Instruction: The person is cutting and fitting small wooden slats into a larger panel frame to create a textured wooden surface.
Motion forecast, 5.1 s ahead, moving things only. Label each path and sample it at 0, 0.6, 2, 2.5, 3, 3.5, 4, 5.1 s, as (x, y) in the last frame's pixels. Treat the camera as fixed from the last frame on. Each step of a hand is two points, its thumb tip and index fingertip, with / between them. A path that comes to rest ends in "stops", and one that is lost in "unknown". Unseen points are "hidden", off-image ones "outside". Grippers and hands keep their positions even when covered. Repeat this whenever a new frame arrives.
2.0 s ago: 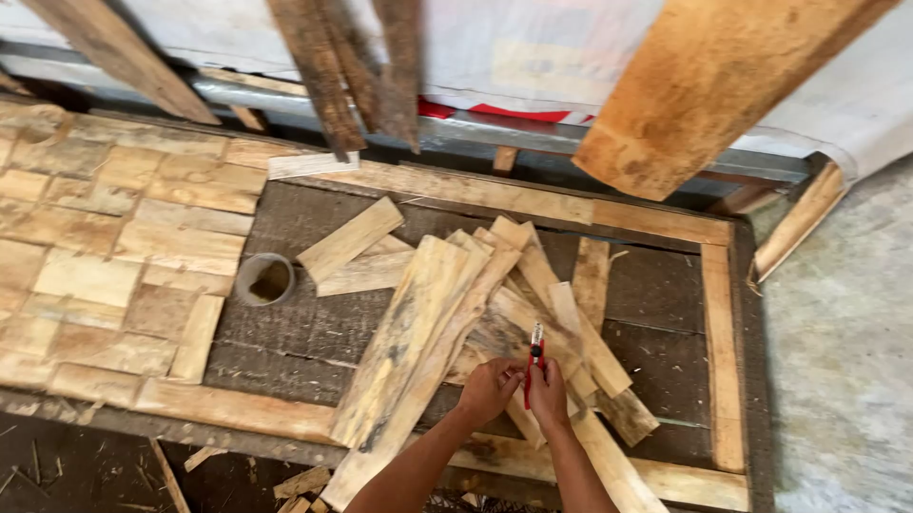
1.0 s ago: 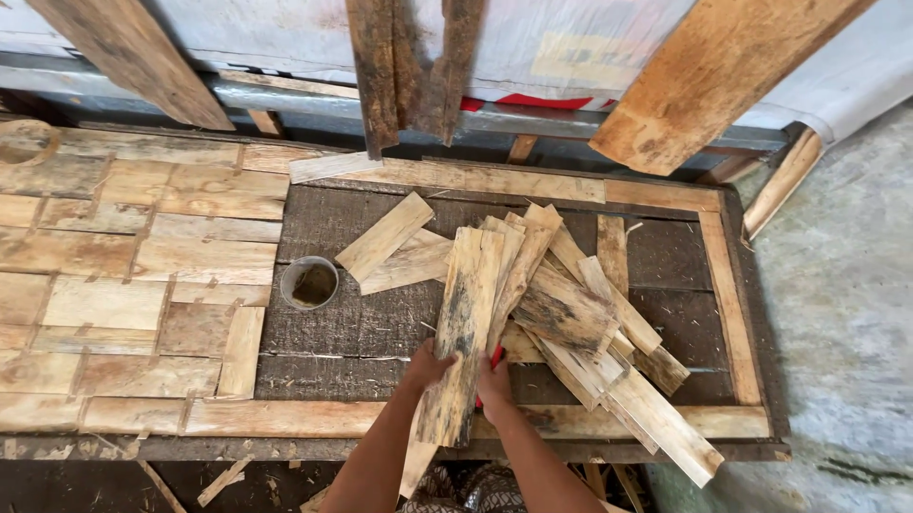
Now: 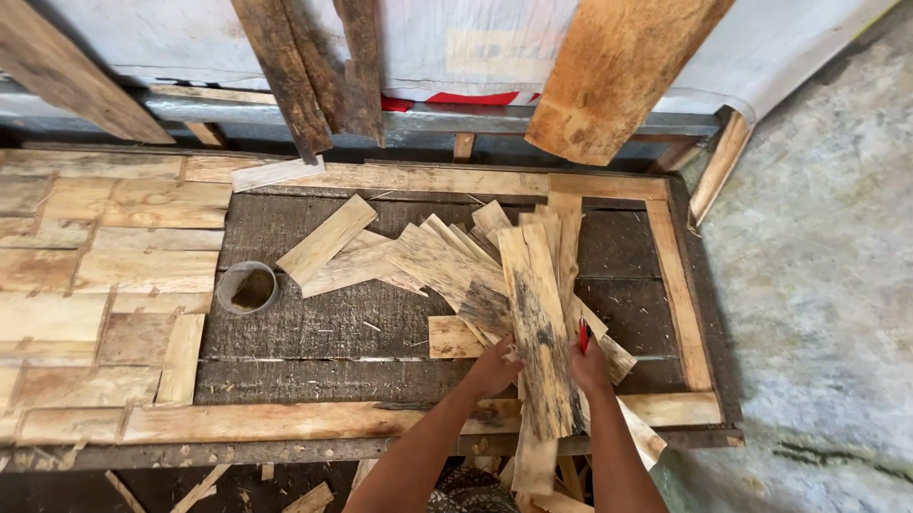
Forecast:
red utility knife: (582, 336) (502, 319) (310, 281) (218, 266) (273, 211) (352, 188) (344, 197) (300, 248)
bunch of long wooden slats: (544, 325) (554, 303) stops
plastic cup with dark contents: (247, 288) (247, 288) (244, 276) (148, 259) (118, 244) stops
narrow pale wooden slat: (278, 172) (278, 172) (278, 172) (278, 172) (278, 172) (292, 154) (297, 161) (271, 246)
left hand: (523, 361)/(508, 337) (453, 352)/(446, 344) (231, 283)/(241, 278) (125, 266)/(140, 262) (170, 199)/(170, 189) (267, 180)/(260, 154) (274, 188)/(268, 170) (231, 227)/(222, 198)
right hand: (574, 340)/(578, 337) (497, 321)/(496, 308) (292, 285)/(300, 278) (199, 272)/(208, 265) (257, 212)/(265, 207) (336, 183)/(348, 180) (327, 194)/(334, 190) (287, 248)/(302, 245)

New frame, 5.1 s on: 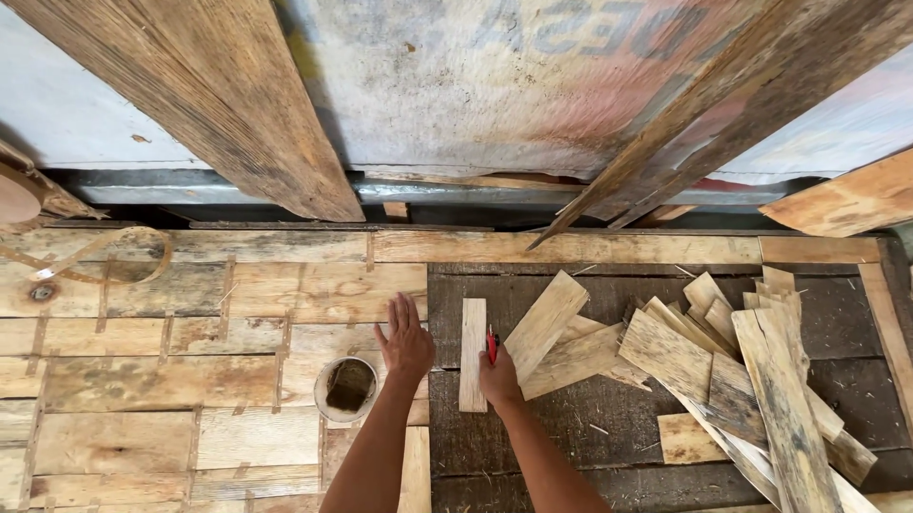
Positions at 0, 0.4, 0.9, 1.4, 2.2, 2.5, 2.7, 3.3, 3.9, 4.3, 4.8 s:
red utility knife: (491, 348) (486, 347) (487, 351) (497, 360) (486, 376) (482, 375) (485, 376) (493, 381) (439, 333) (417, 329) (416, 326)
narrow pale wooden slat: (474, 355) (467, 359) (467, 359) (467, 359) (467, 359) (467, 359) (467, 359) (475, 365) (417, 318) (394, 314) (395, 315)
left hand: (421, 331)/(405, 296) (423, 330)/(414, 294) (422, 330)/(415, 296) (415, 330)/(413, 296) (413, 337)/(410, 301) (404, 337)/(405, 299) (392, 325)/(406, 303) (389, 308)/(406, 302) (384, 313)/(390, 301) (396, 319)/(390, 281) (395, 324)/(383, 283)
right hand: (481, 351)/(487, 341) (480, 352)/(487, 336) (481, 355)/(486, 340) (489, 365)/(489, 350) (483, 383)/(484, 362) (476, 379)/(482, 367) (478, 380)/(485, 371) (463, 388)/(498, 382) (424, 341)/(427, 347) (404, 335)/(412, 336) (403, 333)/(412, 328)

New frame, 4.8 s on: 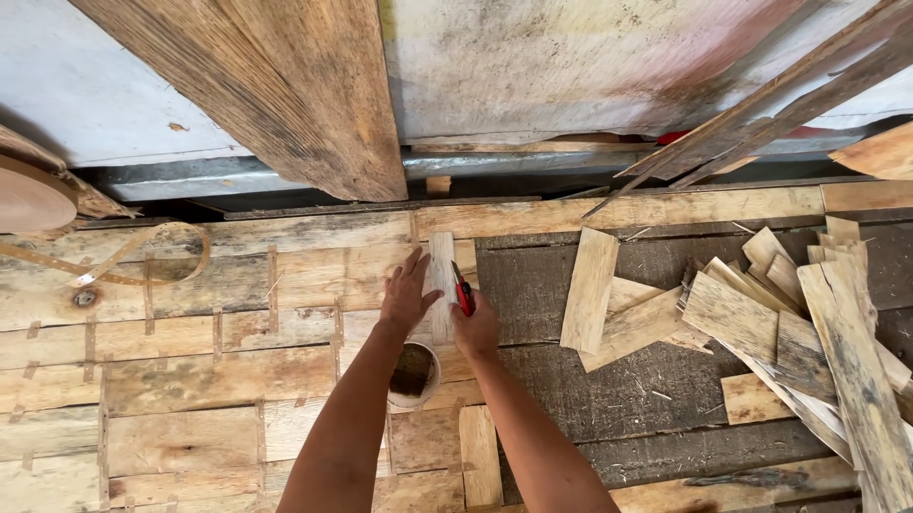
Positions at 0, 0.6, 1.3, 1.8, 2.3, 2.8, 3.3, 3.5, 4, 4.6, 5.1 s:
red utility knife: (464, 295) (454, 295) (459, 300) (455, 300) (458, 301) (458, 301) (483, 302) (482, 302) (481, 300) (459, 267) (454, 264)
left hand: (441, 295)/(425, 254) (425, 268)/(418, 247) (424, 286)/(421, 255) (438, 307)/(431, 263) (442, 299)/(436, 261) (444, 303)/(440, 262) stops
right hand: (451, 304)/(460, 298) (445, 296)/(449, 304) (450, 307)/(457, 299) (446, 309)/(455, 302) (453, 311)/(459, 303) (454, 312)/(459, 304) (472, 307)/(474, 301) (471, 306)/(473, 300) (471, 304)/(474, 304) (460, 286)/(472, 255) (454, 288)/(469, 253)

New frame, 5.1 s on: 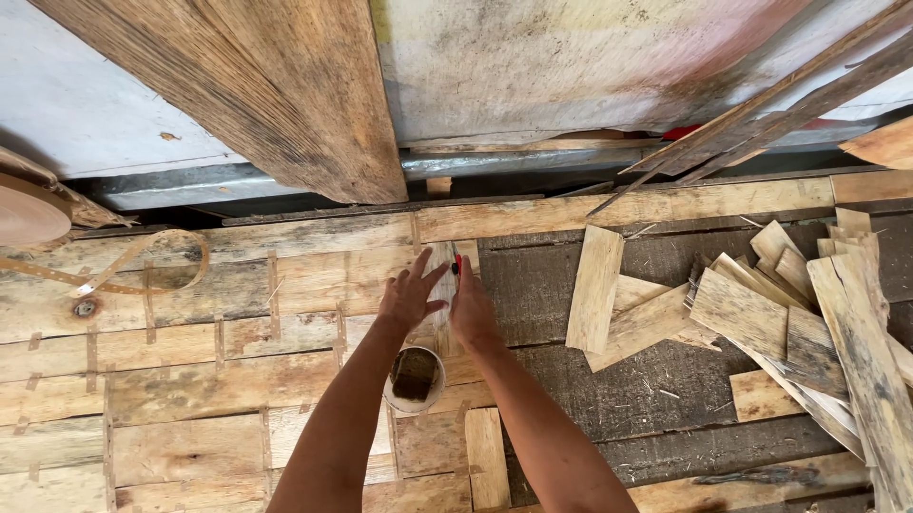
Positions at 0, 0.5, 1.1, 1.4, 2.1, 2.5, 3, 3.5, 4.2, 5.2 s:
red utility knife: (456, 266) (454, 270) (457, 307) (460, 325) (456, 269) (455, 267) (454, 265) (455, 306) (455, 272) (454, 264)
right hand: (456, 291)/(471, 255) (451, 300)/(468, 258) (457, 335)/(469, 296) (462, 351)/(471, 314) (457, 290)/(468, 256) (456, 286)/(467, 253) (454, 287)/(464, 247) (454, 328)/(465, 291) (457, 291)/(466, 257) (453, 288)/(467, 250)

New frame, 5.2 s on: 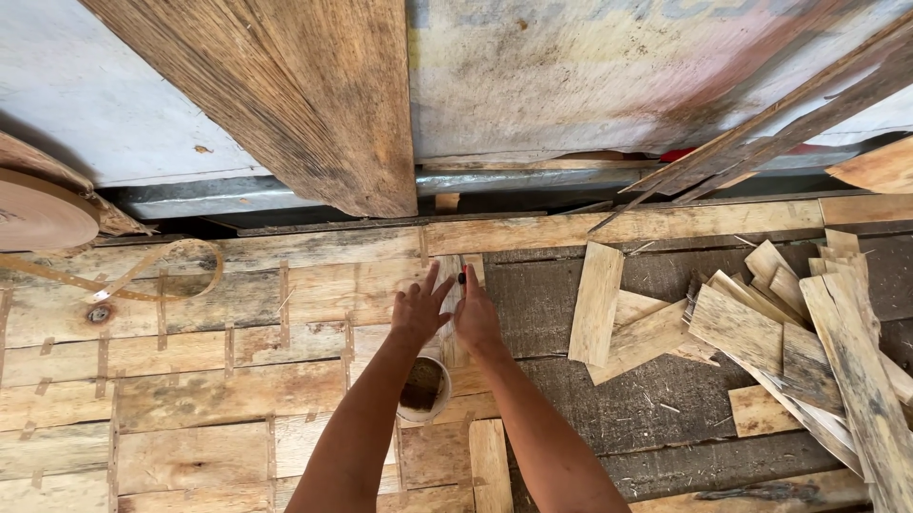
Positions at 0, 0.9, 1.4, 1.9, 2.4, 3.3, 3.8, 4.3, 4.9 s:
red utility knife: (462, 276) (461, 307) (477, 314) (463, 278) (460, 272) (468, 284) (460, 276) (465, 323) (464, 271)
right hand: (461, 299)/(475, 263) (461, 330)/(472, 293) (478, 333)/(486, 301) (463, 297)/(475, 262) (459, 294)/(470, 259) (469, 304)/(479, 269) (464, 297)/(470, 259) (465, 344)/(474, 309) (464, 293)/(474, 258)

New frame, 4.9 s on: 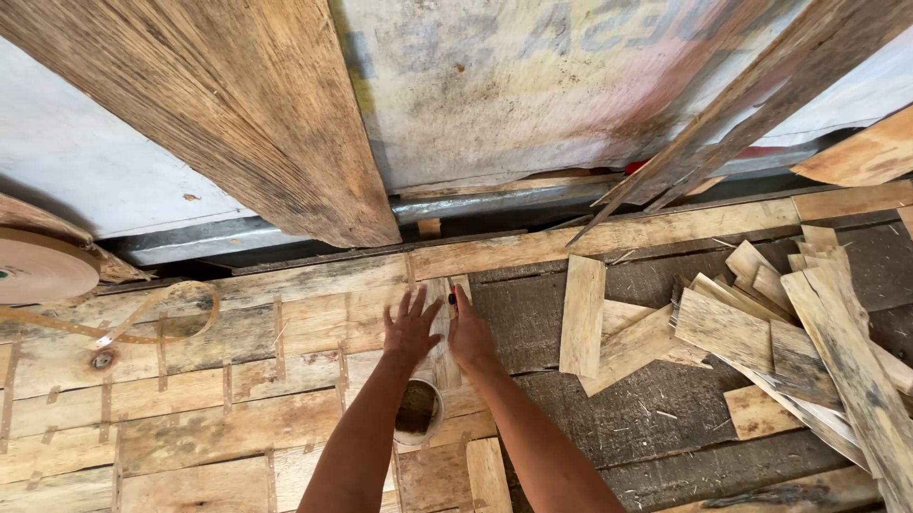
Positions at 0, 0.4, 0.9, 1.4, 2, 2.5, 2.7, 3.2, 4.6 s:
red utility knife: (452, 296) (447, 296) (464, 362) (474, 287) (500, 271) (525, 242) (525, 262) (534, 343) (619, 412)
narrow pale wooden slat: (439, 332) (438, 331) (442, 333) (439, 332) (438, 330) (440, 329) (444, 328) (444, 328) (525, 440)
small wooden offcut: (461, 292) (461, 292) (461, 292) (461, 292) (467, 286) (483, 223) hidden hidden hidden
left hand: (441, 339)/(441, 297) (441, 339)/(441, 296) (445, 337)/(443, 296) (441, 339)/(439, 296) (441, 336)/(439, 295) (441, 335)/(439, 292) (445, 336)/(444, 293) (460, 331)/(437, 286) (548, 430)/(529, 395)
right hand: (453, 318)/(461, 284) (453, 313)/(454, 277) (466, 381)/(472, 347) (465, 297)/(474, 297) (482, 282)/(488, 278) (505, 240)/(508, 240) (503, 262)/(510, 264) (519, 351)/(523, 345) (610, 413)/(610, 415)

